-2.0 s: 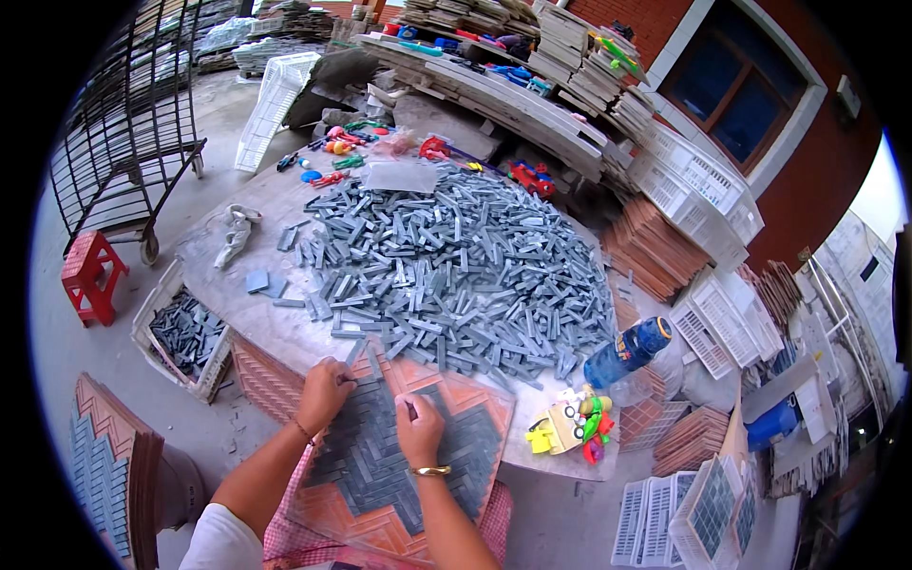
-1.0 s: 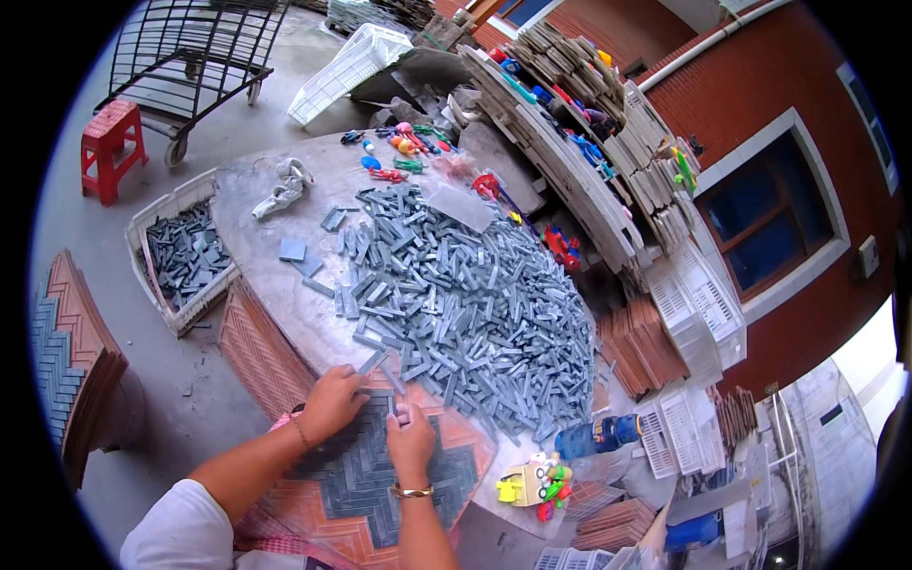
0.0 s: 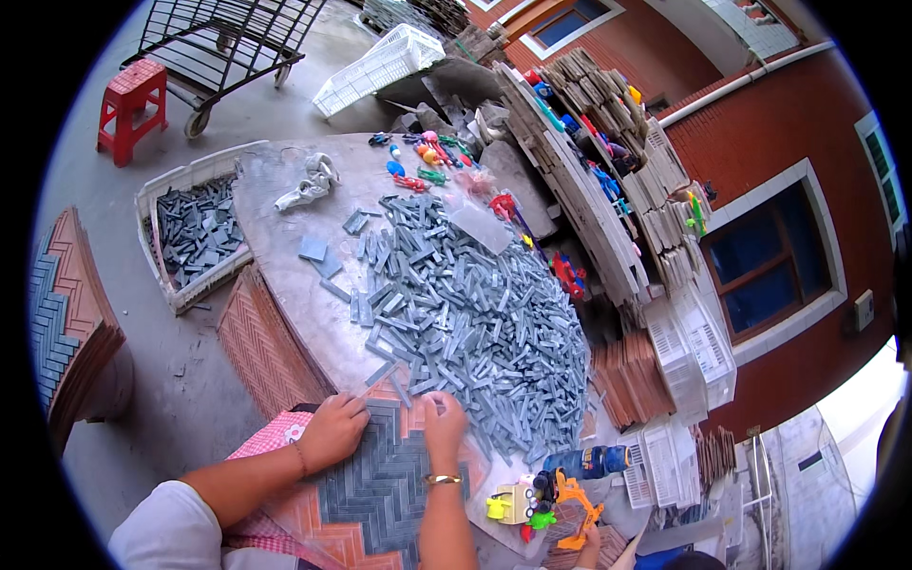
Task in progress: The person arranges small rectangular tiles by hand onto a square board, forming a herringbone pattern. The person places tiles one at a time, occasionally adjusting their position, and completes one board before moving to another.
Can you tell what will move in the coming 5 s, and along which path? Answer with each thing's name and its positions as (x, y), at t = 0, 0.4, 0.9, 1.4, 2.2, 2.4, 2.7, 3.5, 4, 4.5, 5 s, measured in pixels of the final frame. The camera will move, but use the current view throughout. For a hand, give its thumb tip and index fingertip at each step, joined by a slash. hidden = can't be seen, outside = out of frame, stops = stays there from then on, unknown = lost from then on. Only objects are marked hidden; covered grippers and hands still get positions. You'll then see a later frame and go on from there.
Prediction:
small grey rectangular tile: (435, 403) (427, 421) (402, 422) (420, 431) (431, 416) (423, 416) (413, 405) hidden hidden hidden hidden
left hand: (361, 429)/(365, 418) (358, 432)/(367, 415) (380, 463)/(389, 428) (380, 460)/(389, 427) (385, 459)/(381, 416) unknown
right hand: (423, 396)/(427, 396) (413, 417)/(418, 417) (400, 429)/(407, 426) (413, 426)/(416, 417) (421, 414)/(422, 413) (419, 415)/(418, 412) (402, 409)/(404, 402) (426, 440)/(427, 428) (421, 529)/(419, 523) (423, 541)/(422, 536) (427, 554)/(427, 550)

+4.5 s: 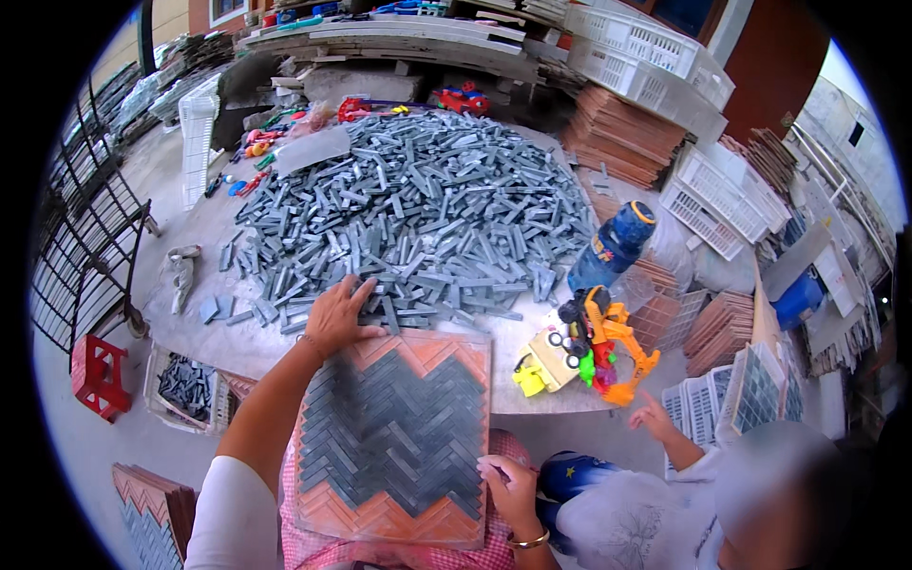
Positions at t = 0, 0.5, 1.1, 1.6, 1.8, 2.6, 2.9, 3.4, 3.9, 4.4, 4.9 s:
left hand: (381, 333)/(371, 279) (360, 262)/(361, 227) (432, 293)/(425, 249) (360, 439)/(351, 384) unknown
right hand: (485, 464)/(482, 460) (502, 475)/(500, 470) (513, 478)/(515, 470) (425, 454)/(448, 402) (427, 453)/(449, 402) (392, 477)/(415, 427) (400, 481)/(417, 432) (499, 474)/(505, 452) (490, 469)/(499, 449) (417, 450)/(421, 423) (373, 456)/(387, 405)

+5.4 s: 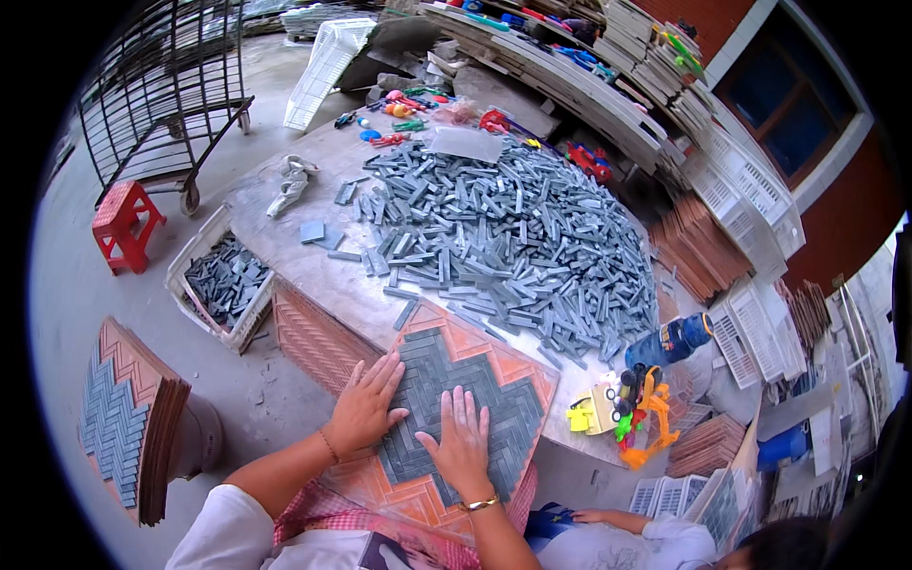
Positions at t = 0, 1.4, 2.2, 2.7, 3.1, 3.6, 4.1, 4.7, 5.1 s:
orange herringbone mould board: (316, 343) (316, 343) (312, 345) (300, 361) (255, 363) (169, 397) (406, 307) (524, 302) (457, 427)
left hand: (406, 414)/(401, 366) (301, 273)/(294, 262) (354, 358)/(336, 363) (318, 370)/(314, 372) (226, 357)/(231, 347) (115, 376)/(151, 341) (275, 413)/(310, 404) (314, 413)/(363, 412) (326, 369)/(367, 349)
right hand: (417, 433)/(450, 393) (425, 431)/(456, 396) (432, 436)/(461, 396) (425, 429)/(452, 396) (434, 422)/(455, 394) (344, 436)/(320, 402) (463, 420)/(466, 402) (547, 436)/(558, 417) (503, 525)/(503, 496)

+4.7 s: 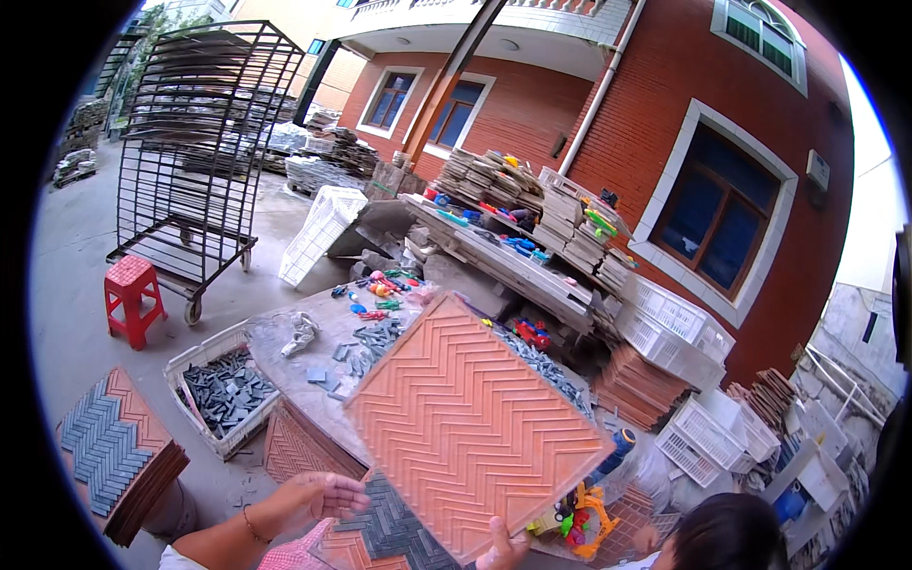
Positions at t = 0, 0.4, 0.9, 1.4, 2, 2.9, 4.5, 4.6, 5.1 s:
orange herringbone mould board: (470, 425) (423, 475) (401, 526) (426, 525) (418, 530) stops
left hand: (329, 474)/(360, 486) (348, 441)/(368, 444) (307, 504)/(324, 508) (361, 487)/(369, 494) (347, 500)/(346, 494) (361, 473)/(358, 474) (415, 466)/(417, 443) (394, 483)/(393, 456) (378, 483)/(385, 486)
right hand: (495, 519)/(503, 506) (462, 569)/(459, 539) outside (488, 568)/(501, 555) outside/(488, 565) (487, 510)/(502, 497) (472, 503)/(494, 488) (465, 528)/(492, 516) (462, 539)/(453, 536)

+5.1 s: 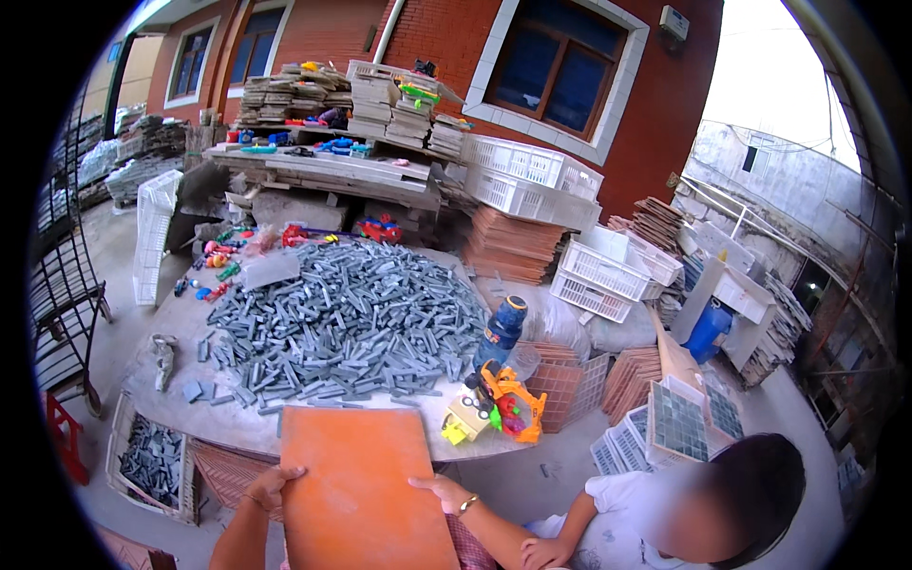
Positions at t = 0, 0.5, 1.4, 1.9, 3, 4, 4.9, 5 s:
orange herringbone mould board: (359, 492) (342, 412) (363, 475) (370, 454) (372, 480) (365, 343) (359, 344) (361, 333)
orange herringbone mould board: (359, 489) (342, 420) hidden hidden hidden (352, 486) stops
left hand: (302, 468)/(311, 465) (259, 428)/(266, 400) (299, 496)/(304, 480) unknown
right hand: (408, 479)/(400, 477) (410, 432)/(406, 412) (425, 488)/(410, 477) (399, 490)/(395, 453) (499, 543)/(477, 486) (416, 376)/(436, 362) (362, 407)/(353, 386) (371, 394)/(366, 374)

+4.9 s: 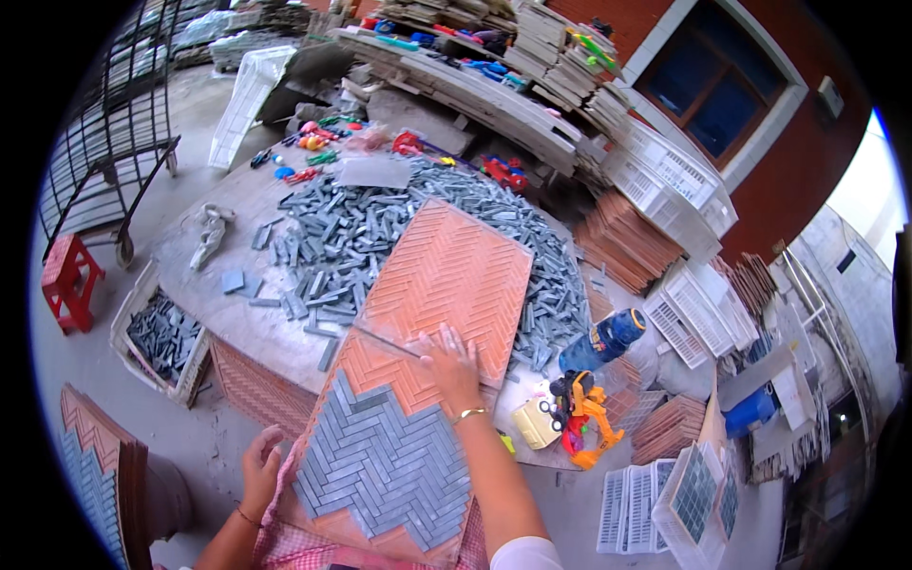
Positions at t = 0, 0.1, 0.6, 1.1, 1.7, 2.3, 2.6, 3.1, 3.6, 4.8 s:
orange herringbone mould board: (449, 288) (456, 277) (466, 263) stops
left hand: (278, 452)/(279, 430) (274, 456)/(275, 436) (294, 464)/(288, 427) (347, 447)/(336, 400) (363, 421)/(354, 371) unknown
right hand: (426, 357)/(426, 331) (441, 347)/(444, 322) (403, 439)/(424, 391) (369, 442)/(391, 394) (410, 447)/(416, 418) (379, 426)/(385, 397) (393, 415)/(396, 395) (398, 406)/(388, 397) (400, 416)/(395, 404) (407, 403)/(404, 395)

